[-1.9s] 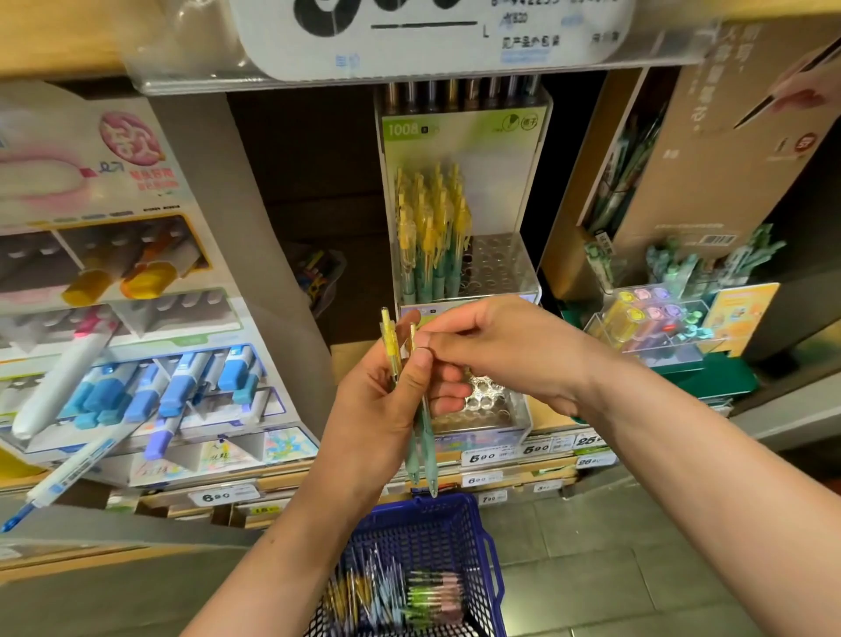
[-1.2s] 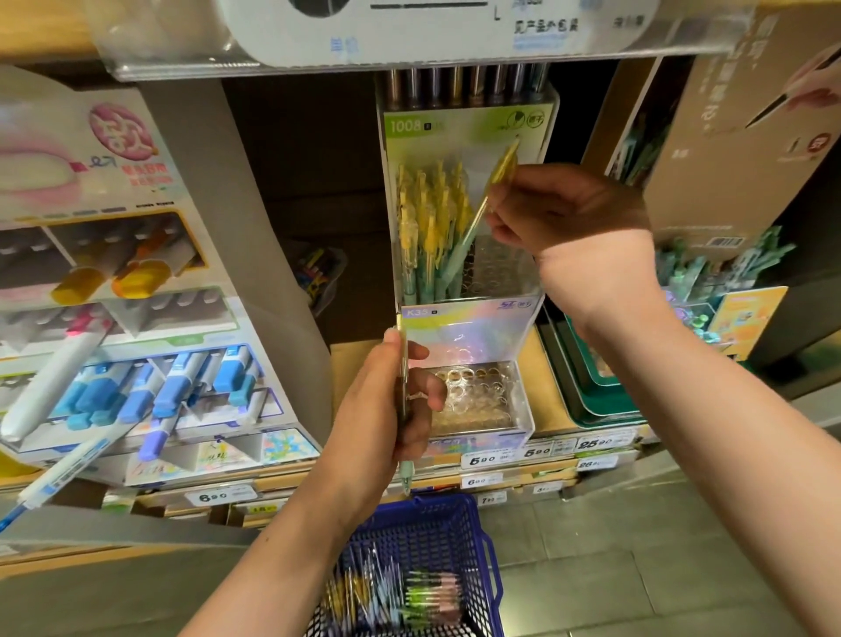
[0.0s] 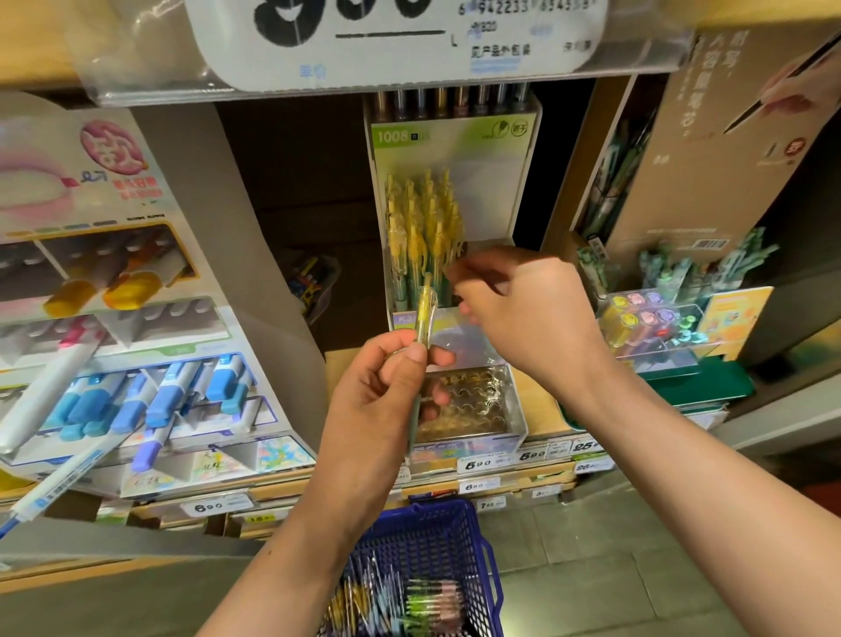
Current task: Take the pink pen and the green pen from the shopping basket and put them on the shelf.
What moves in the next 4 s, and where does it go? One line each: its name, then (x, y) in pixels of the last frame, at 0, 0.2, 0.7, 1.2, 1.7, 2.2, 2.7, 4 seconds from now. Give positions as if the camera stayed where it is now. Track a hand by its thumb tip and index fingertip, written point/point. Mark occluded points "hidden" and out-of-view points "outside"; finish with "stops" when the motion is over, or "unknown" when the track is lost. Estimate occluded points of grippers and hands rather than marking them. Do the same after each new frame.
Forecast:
yellow and teal pen: (420, 355) (431, 347) (486, 218) (452, 256) (453, 259) hidden hidden hidden
left hand: (419, 351)/(434, 345) (430, 346)/(441, 336) (428, 354)/(439, 359) (422, 360)/(434, 361) (406, 352)/(427, 355) (315, 505)/(341, 507) (337, 633)/(351, 627) (394, 591)/(392, 594)
right hand: (459, 271)/(454, 287) (431, 321)/(430, 322) (495, 206)/(493, 192) (457, 258)/(456, 257) (476, 259)/(475, 277) (381, 464)/(375, 474) (388, 612)/(385, 614) (447, 599)/(418, 580)

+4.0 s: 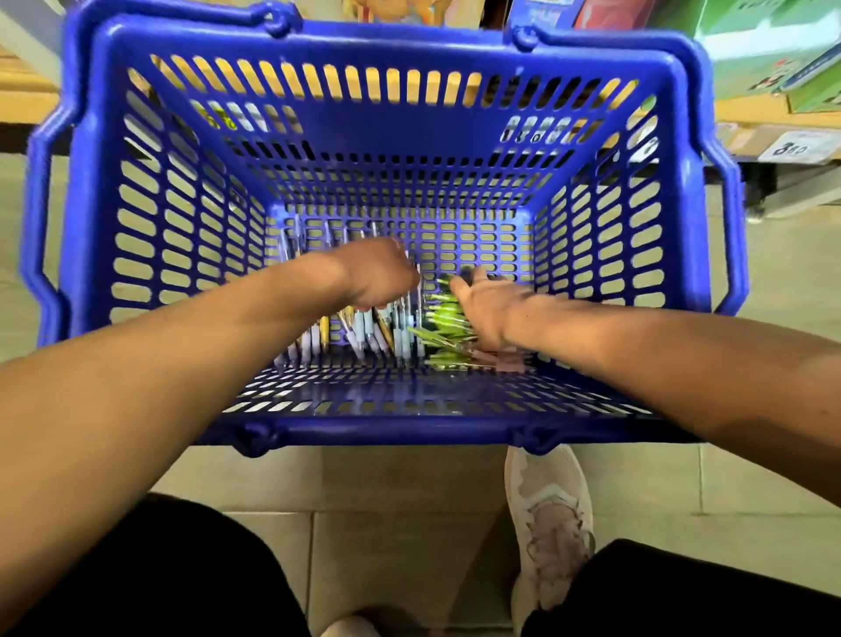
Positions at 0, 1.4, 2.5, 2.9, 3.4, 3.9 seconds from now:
bunch of green and pink pens: (470, 313) (390, 238) (364, 251) (377, 256) (401, 249) (401, 257)
small bunch of green and pink pens: hidden (474, 320) (480, 305) (487, 283) (434, 244) hidden
left hand: (418, 272)/(409, 285) (412, 214)/(430, 229) (379, 227)/(391, 239) (389, 229)/(406, 241) (415, 203)/(448, 233) (422, 192)/(410, 220)
right hand: (512, 320)/(454, 288) (389, 273)/(377, 264) (484, 309)/(473, 287) (457, 274)/(466, 295) (410, 226)/(399, 246) (404, 257)/(373, 254)

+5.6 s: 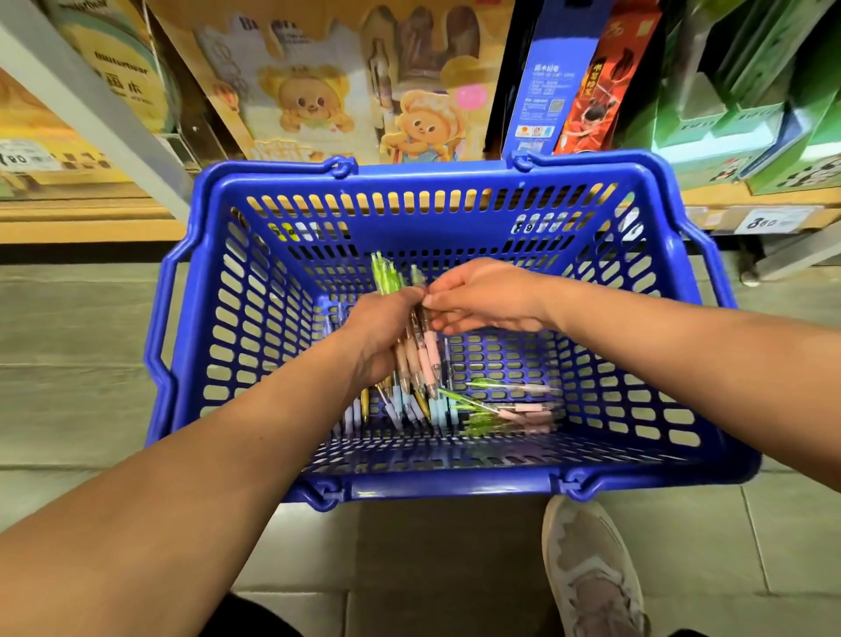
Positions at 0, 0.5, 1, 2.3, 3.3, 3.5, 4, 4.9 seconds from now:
bunch of green and pink pens: (401, 331) (404, 330) (407, 329) (442, 332) hidden hidden hidden hidden
green and pink pen: (514, 387) (514, 387) hidden (575, 280) hidden hidden hidden hidden
left hand: (423, 290)/(435, 303) (428, 296)/(431, 311) (430, 298)/(429, 311) (481, 264)/(490, 273) unknown
right hand: (425, 304)/(423, 310) (463, 345)/(455, 339) (533, 395)/(503, 385) (549, 324)/(529, 307) unknown

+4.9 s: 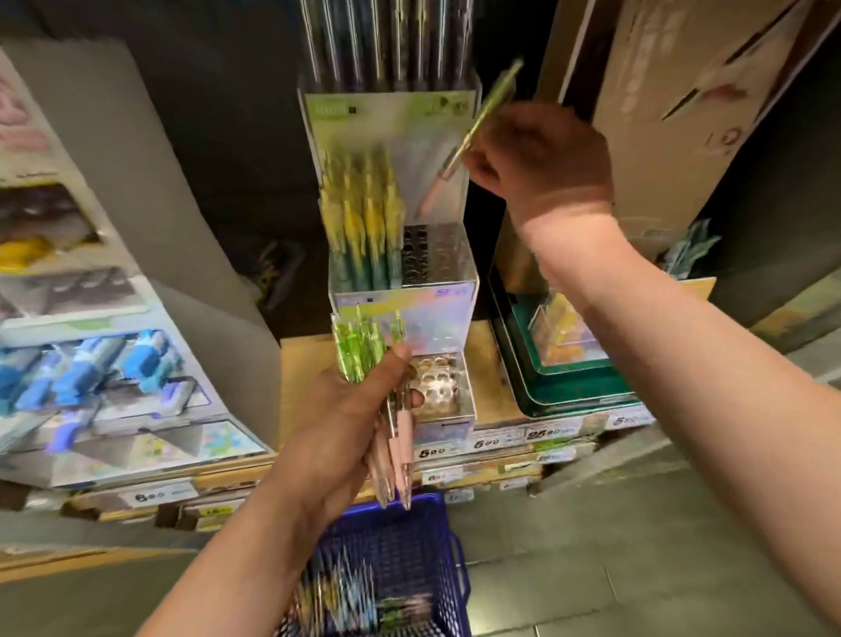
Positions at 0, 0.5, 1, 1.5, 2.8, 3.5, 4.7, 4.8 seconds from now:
bunch of green and pink pens: (377, 405) (381, 396) (384, 381) (378, 382) (381, 390) (395, 401) stops
green and pink pen: (467, 142) (405, 205) stops
green and pink pen: (402, 405) (405, 396) (409, 380) (456, 199) (423, 210) stops
green and pink pen: hidden hidden hidden hidden (397, 393) (413, 400) (455, 151) (450, 153)
left hand: (410, 351)/(419, 361) (413, 346)/(419, 355) (419, 333)/(433, 331) (400, 318)/(410, 337) (427, 357)/(428, 350) (429, 360)/(432, 359) (408, 367)/(420, 355) (416, 362)/(425, 356)
right hand: (477, 141)/(476, 138) (411, 192)/(406, 186) (396, 289)/(419, 332) (482, 166)/(476, 160) (393, 308)/(401, 319) (406, 326)/(401, 330) (463, 127)/(464, 118) (459, 127)/(459, 116)

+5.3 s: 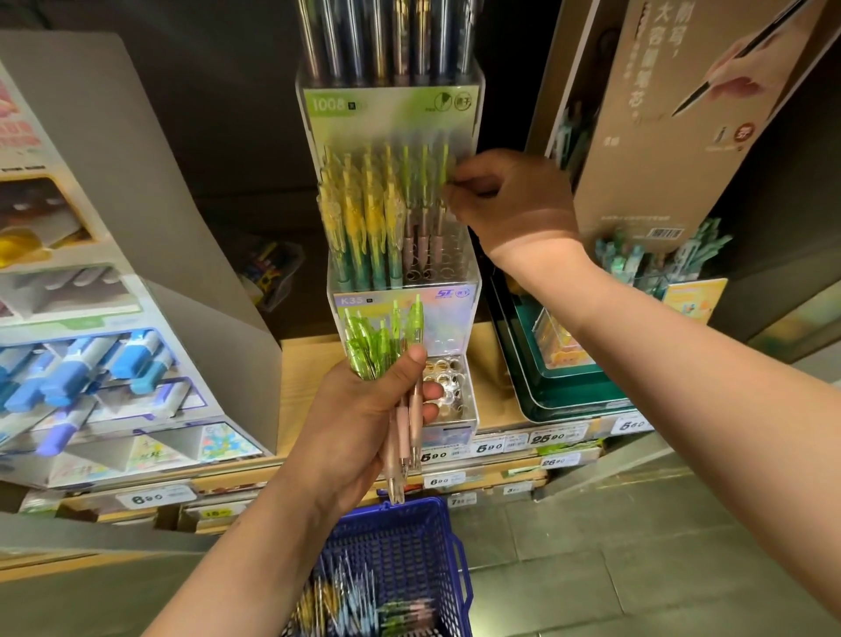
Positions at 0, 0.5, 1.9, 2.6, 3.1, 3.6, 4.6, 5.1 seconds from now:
bunch of green and pink pens: (389, 394) (391, 382) (391, 389) (395, 390) (390, 398) (384, 405) (381, 396) (370, 402)
green and pink pen: (415, 381) (424, 362) (460, 202) (459, 207) (459, 207) (459, 207) (459, 207) hidden
green and pink pen: hidden hidden (409, 378) (416, 377) (424, 275) (415, 186) (410, 219) (410, 219)
green and pink pen: hidden hidden hidden hidden hidden hidden (410, 367) (456, 174)
left hand: (423, 351)/(430, 354) (422, 336)/(444, 337) (426, 342)/(433, 350) (432, 344)/(448, 355) (424, 351)/(441, 361) (410, 350)/(419, 359) (405, 345)/(433, 346) (389, 337)/(412, 341)
right hand: (446, 185)/(445, 178) (419, 318)/(416, 316) (464, 181)/(466, 178) (401, 317)/(407, 319) (439, 240)/(439, 229) (427, 157)/(422, 146) (406, 300)/(403, 304) (473, 145)/(469, 139)

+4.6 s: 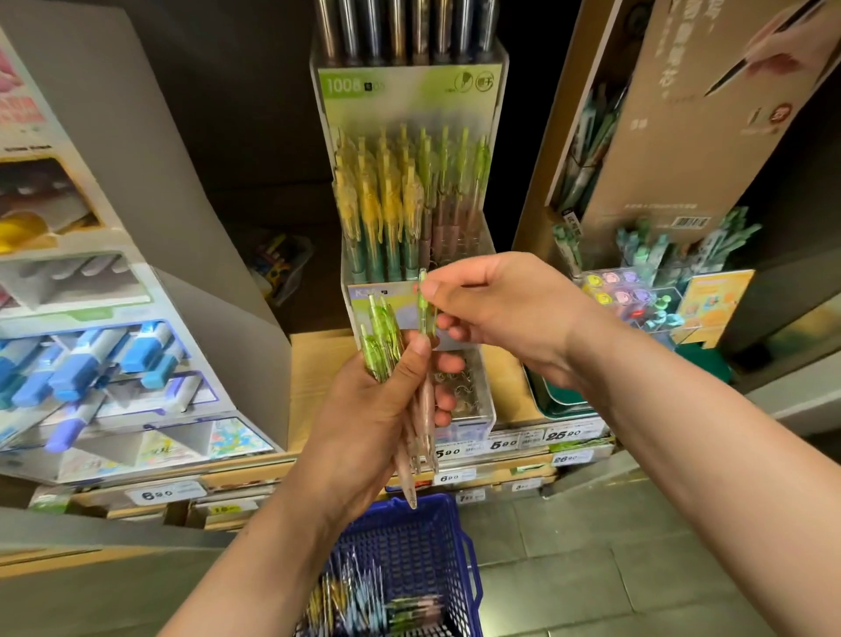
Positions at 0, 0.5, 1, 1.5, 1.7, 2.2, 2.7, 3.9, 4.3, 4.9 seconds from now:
green and pink pen: (427, 361) (478, 157) (442, 207) stops
green and pink pen: hidden hidden hidden (407, 370) (409, 373) (499, 160) (459, 206) stops
green and pink pen: hidden hidden hidden hidden hidden hidden (404, 368) (529, 133) (479, 202) (480, 204)
green and pink pen: hidden hidden hidden hidden hidden hidden hidden (413, 398) (425, 386) (428, 336)
left hand: (422, 338)/(451, 339) (404, 331)/(427, 335) (407, 336)/(429, 332) (399, 327)/(435, 340) (397, 328)/(444, 351) (398, 327)/(403, 336) (409, 328)/(407, 330) (414, 310)/(427, 336) (438, 342)/(429, 331) (427, 304)/(433, 309)
right hand: (422, 292)/(418, 296) (494, 127)/(491, 121) (453, 183)/(450, 177) (418, 305)/(415, 313) (410, 328)/(405, 341) (519, 129)/(518, 131) (467, 176)/(465, 182) (532, 120)/(541, 105) (486, 183)/(486, 179) (429, 290)/(439, 294)

